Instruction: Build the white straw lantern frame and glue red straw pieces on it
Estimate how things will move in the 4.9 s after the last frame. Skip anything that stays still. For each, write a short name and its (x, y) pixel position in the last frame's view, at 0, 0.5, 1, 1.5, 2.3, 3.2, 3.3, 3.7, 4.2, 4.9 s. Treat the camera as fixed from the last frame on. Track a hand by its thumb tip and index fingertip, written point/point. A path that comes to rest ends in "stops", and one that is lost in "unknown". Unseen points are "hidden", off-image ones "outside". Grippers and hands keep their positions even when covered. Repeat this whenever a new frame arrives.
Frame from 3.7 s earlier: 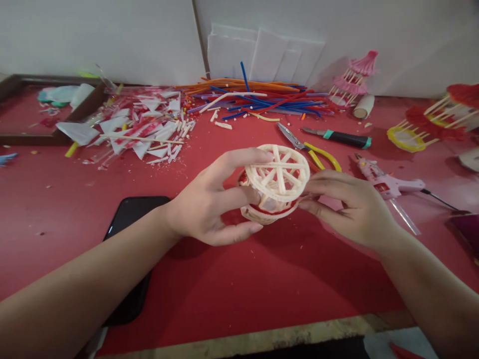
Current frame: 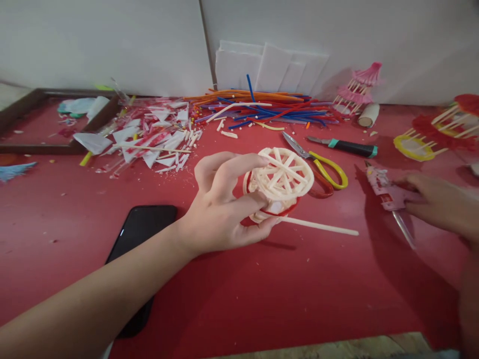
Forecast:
pink hot glue gun: (390, 191) (427, 224) (368, 240) (367, 241) hidden (381, 221) (379, 218) (385, 179) (391, 193) (391, 193)
right hand: (387, 196)/(392, 182) (376, 222)/(374, 213) (345, 229)/(346, 228) (347, 229)/(352, 231) unknown

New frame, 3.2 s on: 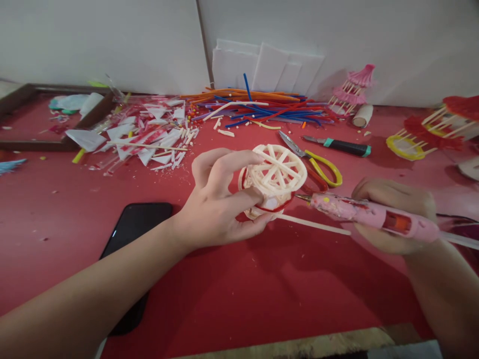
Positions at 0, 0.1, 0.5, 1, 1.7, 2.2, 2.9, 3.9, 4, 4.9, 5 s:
white straw lantern frame: (272, 181) (272, 181) (271, 181) (271, 181) (275, 185) (278, 189) (279, 183) (277, 186) (278, 186) (273, 180) (272, 181)
pink hot glue gun: (372, 216) (371, 214) (377, 177) (383, 189) stops
left hand: (265, 210)/(251, 206) (265, 210)/(253, 205) (264, 209)/(252, 206) (265, 209)/(253, 205) (267, 217)/(259, 209) (262, 217)/(268, 213) (250, 202)/(255, 199) (257, 210)/(260, 211) (257, 210)/(260, 211) (262, 211)/(265, 207) (261, 209)/(260, 205)
right hand: (350, 211)/(360, 215) (351, 209)/(359, 213) (382, 190)/(382, 175) (344, 196)/(340, 181) (313, 211)/(312, 212) (304, 205)/(305, 204) (298, 208)/(309, 205) (296, 211)/(300, 207) (294, 212)/(298, 202) (287, 209)/(281, 206) (281, 210)/(279, 206)

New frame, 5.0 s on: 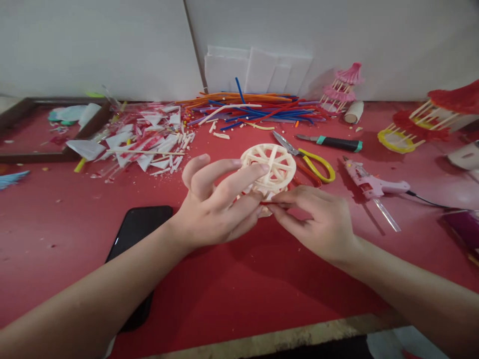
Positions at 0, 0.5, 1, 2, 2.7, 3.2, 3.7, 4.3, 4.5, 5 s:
white straw lantern frame: (266, 179) (265, 179) (263, 177) (261, 177) (258, 172) stops
pink hot glue gun: (370, 183) (370, 183) (370, 183) (370, 183) (418, 139) (333, 217) (319, 220) (326, 219) (332, 215) (337, 211)
left hand: (257, 206)/(255, 203) (256, 204)/(253, 202) (252, 202)/(249, 200) (247, 199)/(250, 195) (241, 192)/(245, 188) (241, 196)/(247, 191) (247, 197)/(244, 190) stops
right hand: (275, 206)/(274, 203) (283, 218)/(288, 208) (288, 217)/(293, 222) (342, 173)/(339, 161) (395, 155)/(410, 142) (315, 214)/(314, 206) (315, 216)/(313, 212) (321, 212)/(322, 213) (323, 212)/(325, 211) (327, 207)/(330, 208)

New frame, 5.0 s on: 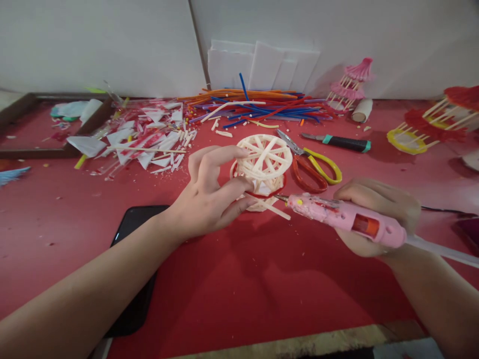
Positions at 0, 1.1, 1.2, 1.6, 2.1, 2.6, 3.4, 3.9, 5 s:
pink hot glue gun: (347, 217) (356, 203) (359, 188) (367, 173) (371, 178) stops
left hand: (249, 198)/(248, 191) (248, 197)/(247, 192) (250, 198)/(248, 190) (250, 198)/(249, 192) (253, 199)/(249, 193) (257, 202)/(250, 189) (269, 218)/(265, 175) (270, 211)/(245, 143) (265, 208)/(261, 154)
right hand: (334, 211)/(338, 212) (346, 201)/(349, 203) (350, 191)/(353, 189) (379, 180)/(377, 171) (292, 223)/(295, 215) (295, 208)/(294, 211) (288, 212)/(288, 214) (284, 210)/(285, 212) (293, 201)/(293, 206)

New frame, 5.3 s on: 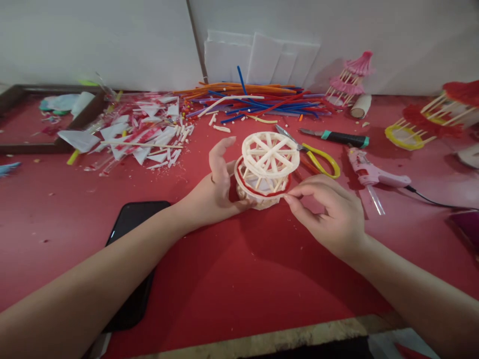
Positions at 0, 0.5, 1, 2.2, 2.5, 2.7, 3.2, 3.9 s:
white straw lantern frame: (267, 170) (269, 172) (270, 176) (277, 178) (275, 178) (275, 178) (277, 178) (272, 176)
left hand: (263, 204)/(255, 144) (262, 208)/(249, 144) (260, 210)/(249, 145) (263, 205)/(256, 198) (263, 206)/(253, 199) (265, 207)/(254, 201) (263, 205)/(254, 202) (264, 205)/(256, 197)
right hand: (290, 195)/(290, 200) (291, 197)/(291, 203) (291, 201)/(281, 196) (280, 211)/(275, 205) (284, 211)/(275, 205) (285, 209)/(276, 203) (287, 207)/(277, 204) (286, 208)/(268, 204)

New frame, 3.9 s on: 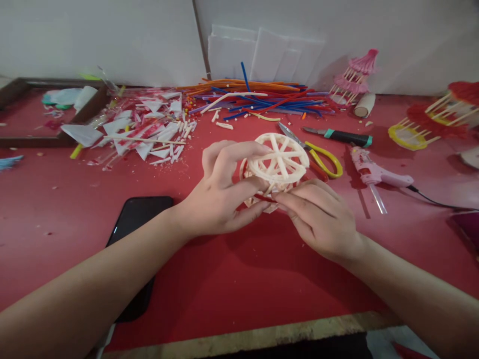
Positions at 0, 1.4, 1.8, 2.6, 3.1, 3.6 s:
white straw lantern frame: (275, 173) (270, 168) (270, 169) (267, 167) stops
left hand: (266, 202)/(259, 193) (263, 195)/(252, 190) (263, 196)/(253, 192) (258, 195)/(254, 190) stops
right hand: (288, 205)/(271, 200) (287, 196)/(286, 204) (292, 199)/(294, 213) (297, 199)/(291, 194) (286, 207)/(287, 193) (294, 206)/(297, 191)

